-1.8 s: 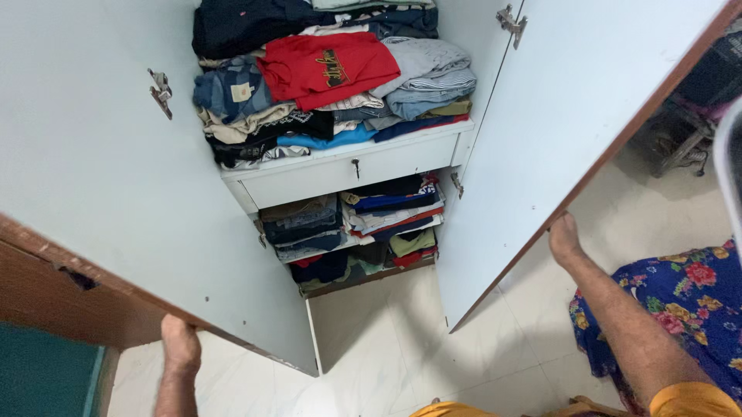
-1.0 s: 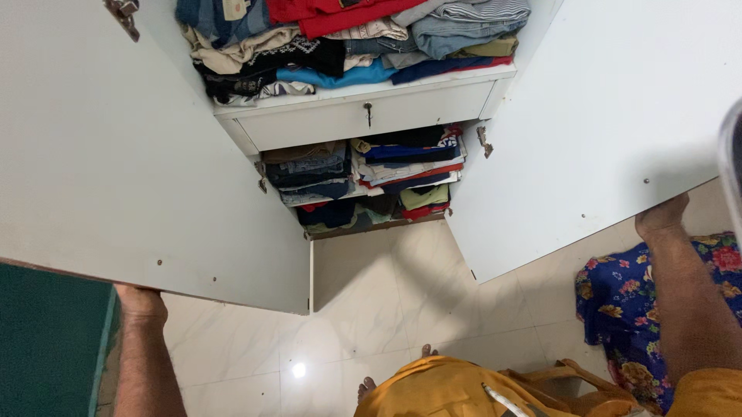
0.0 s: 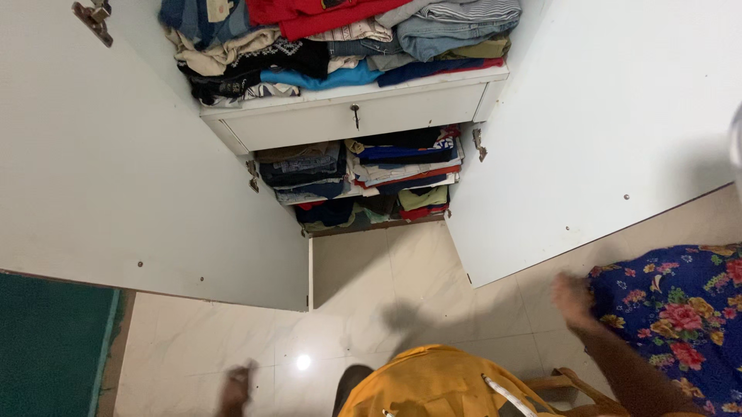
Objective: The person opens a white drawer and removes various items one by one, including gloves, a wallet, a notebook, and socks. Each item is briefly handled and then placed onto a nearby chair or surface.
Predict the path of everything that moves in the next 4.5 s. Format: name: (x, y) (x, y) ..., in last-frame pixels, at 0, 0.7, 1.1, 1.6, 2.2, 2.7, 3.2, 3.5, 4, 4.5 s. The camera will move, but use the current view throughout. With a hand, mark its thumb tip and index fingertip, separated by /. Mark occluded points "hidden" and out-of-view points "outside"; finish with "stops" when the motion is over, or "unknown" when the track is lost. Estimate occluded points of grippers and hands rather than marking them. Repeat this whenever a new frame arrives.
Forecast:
white drawer: (355, 118) (355, 118) (355, 118) (361, 92) (368, 70) (357, 88) (352, 111) (356, 109) (353, 110) (357, 103)
left hand: (257, 362)/(256, 340) (333, 280)/(329, 274) (299, 170)/(307, 179) (270, 135)/(295, 150) (267, 115)/(295, 122) (255, 150)/(283, 151) (251, 197)/(285, 195) (254, 205)/(288, 201) (251, 213)/(284, 211) (250, 213)/(273, 220)
right hand: (548, 268)/(549, 281) (467, 263)/(476, 267) (438, 173)/(437, 181) (481, 118)/(452, 138) (480, 107)/(443, 122) (480, 117)/(439, 130) (486, 144)/(438, 148) (492, 154)/(446, 159) (491, 166)/(444, 172) (487, 175)/(440, 183)

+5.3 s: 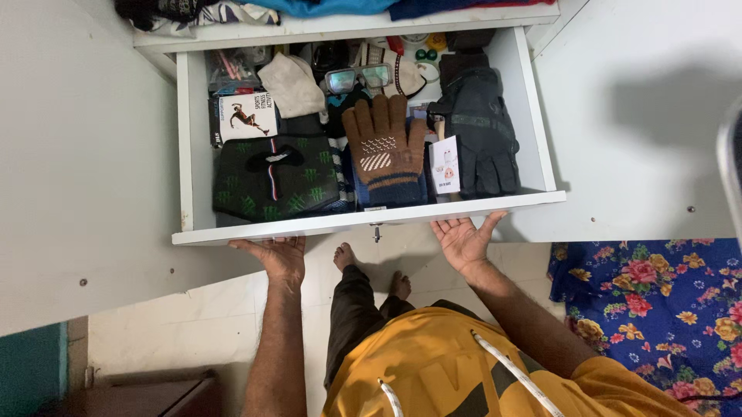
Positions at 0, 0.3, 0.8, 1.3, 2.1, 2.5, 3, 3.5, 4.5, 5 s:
left hand: (233, 247)/(272, 228) (236, 250)/(280, 229) (247, 254)/(285, 233) (250, 255)/(289, 236) (246, 253)/(286, 240) (244, 257)/(285, 242) (248, 254)/(284, 242) (255, 251)/(292, 251) (337, 243)/(346, 238) (360, 206)/(357, 187)
right hand: (505, 215)/(449, 204) (506, 218)/(450, 207) (509, 215)/(455, 207) (508, 214)/(455, 206) (506, 220)/(456, 208) (504, 219)/(459, 203) (504, 220)/(463, 203) (481, 233)/(443, 230) (361, 268)/(357, 267) (377, 200)/(384, 181)

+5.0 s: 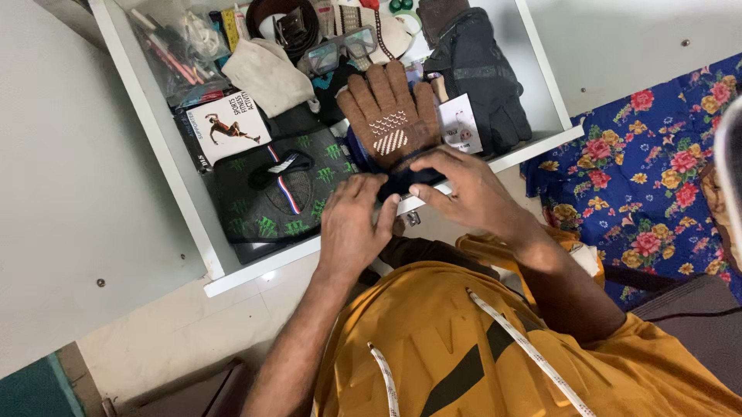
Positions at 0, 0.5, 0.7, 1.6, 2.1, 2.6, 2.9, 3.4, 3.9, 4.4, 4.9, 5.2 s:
brown knit glove with navy cuff: (391, 124) (391, 124) (391, 124) (397, 113) (394, 121) (396, 109) (414, 116) (417, 125) (454, 121) (574, 156) (617, 207) (618, 227)
left hand: (392, 200)/(383, 180) (402, 182)/(376, 145) (400, 177)/(371, 140) (395, 168)/(380, 135) (392, 158)/(383, 132) (383, 144)/(330, 101) (397, 164)/(369, 112) (404, 170)/(399, 138) (411, 173)/(414, 125) (513, 191)/(517, 156) (543, 212)/(564, 214) (557, 223)/(577, 217)
right hand: (413, 191)/(412, 166) (410, 176)/(412, 140) (409, 176)/(410, 134) (412, 158)/(414, 124) (415, 159)/(422, 103) (424, 139)/(425, 83) (432, 138)/(418, 116) (432, 155)/(420, 127) (460, 156)/(451, 124) (554, 182)/(559, 157) (569, 299)/(631, 247) (631, 280)/(683, 228)

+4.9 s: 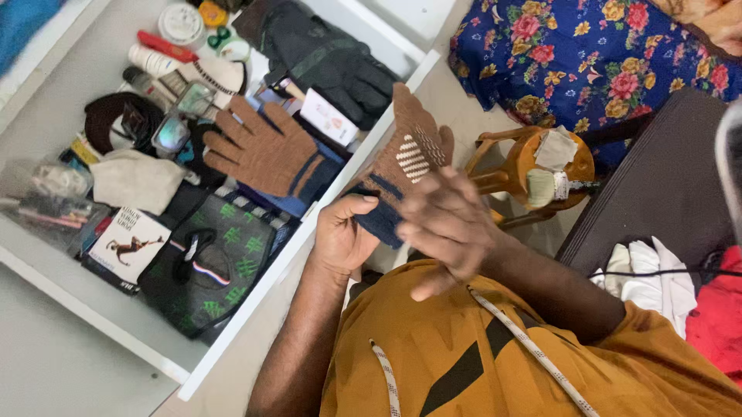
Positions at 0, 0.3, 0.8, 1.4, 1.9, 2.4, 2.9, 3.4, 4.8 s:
brown knit glove with navy cuff: (408, 160) (439, 173) (495, 131) (518, 159) (521, 115) (585, 140) (702, 143) (682, 165) (698, 131)
left hand: (367, 200)/(397, 180) (389, 200)/(416, 170) (473, 216)/(465, 148) (464, 119)/(411, 82) (465, 132)/(487, 121) (537, 158)/(523, 145) (571, 168)/(550, 146) (561, 171)/(535, 152) (424, 171)/(408, 141)
right hand: (420, 288)/(418, 214) (484, 214)/(502, 120) (520, 160)/(474, 133) (518, 160)/(482, 155) (518, 161)/(535, 112) (566, 166)/(560, 152) (676, 156)/(683, 149) (672, 178)/(681, 176) (427, 112)/(420, 98)

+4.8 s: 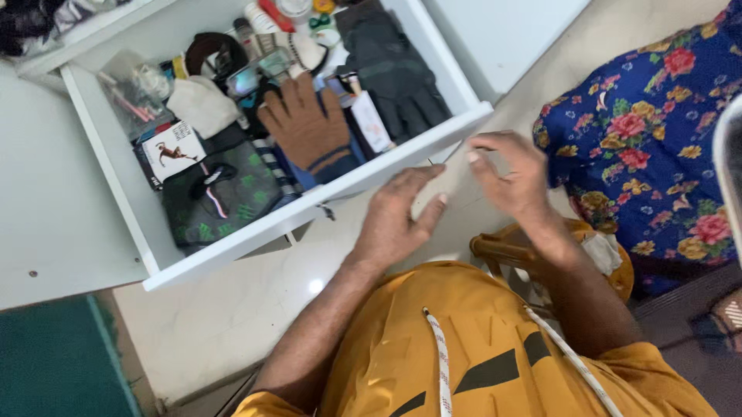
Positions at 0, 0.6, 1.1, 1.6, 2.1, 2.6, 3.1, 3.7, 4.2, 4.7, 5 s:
brown knit glove with navy cuff: (308, 130) (308, 130) (349, 119) (439, 154) (484, 192) (487, 168) (551, 198) (518, 180) (523, 170) (518, 187) (548, 193)
left hand: (442, 201)/(442, 168) (328, 172)/(314, 149) (322, 139)/(311, 133) (417, 165)/(444, 175) (449, 201)/(480, 213) (487, 196)/(512, 186) (495, 244)/(478, 173) (471, 229)/(506, 186) (471, 232)/(500, 210) (472, 227)/(504, 184) (495, 223)/(516, 202)
right hand: (476, 156)/(476, 141) (344, 166)/(355, 113) (360, 115)/(362, 73) (468, 197)/(496, 170) (526, 196)/(585, 119) (537, 218)/(530, 150) (616, 219)/(605, 182) (472, 284)/(488, 207) (460, 239)/(482, 182) (581, 202)/(530, 177) (553, 218)/(567, 196)

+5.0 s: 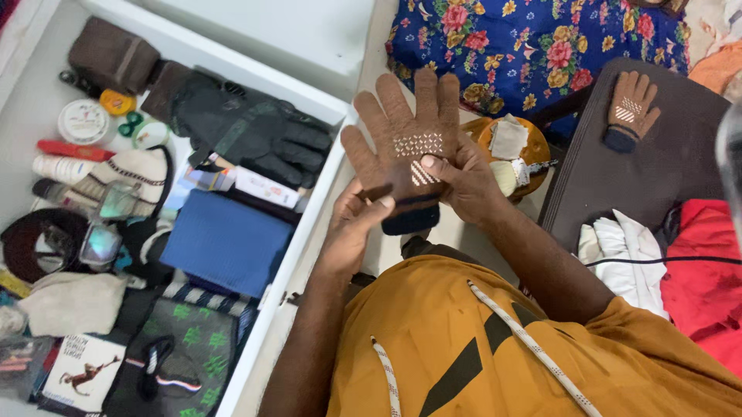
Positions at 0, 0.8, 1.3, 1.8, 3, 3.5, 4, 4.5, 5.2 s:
brown knit glove with navy cuff: (408, 151) (621, 96) (623, 112) (604, 109) stops
black glove with pink lining: (249, 127) (249, 127) (249, 127) (249, 127) (249, 127) (202, 118) (197, 121) (185, 122) (300, 166)
left hand: (392, 202)/(393, 168) (477, 173)/(462, 155) (484, 165)/(465, 151) (492, 157)/(475, 144) (357, 206)/(329, 179) (227, 256)/(203, 233) (221, 254)/(197, 231) (224, 245)/(201, 223) (281, 194)/(278, 165)
right hand: (429, 161)/(425, 132) (607, 109)/(616, 98) (625, 117)/(626, 111) (623, 136)/(654, 134) (328, 137)/(319, 101) (190, 139)/(175, 77) (199, 152)/(173, 82) (176, 141)/(140, 86) (285, 228)/(247, 114)

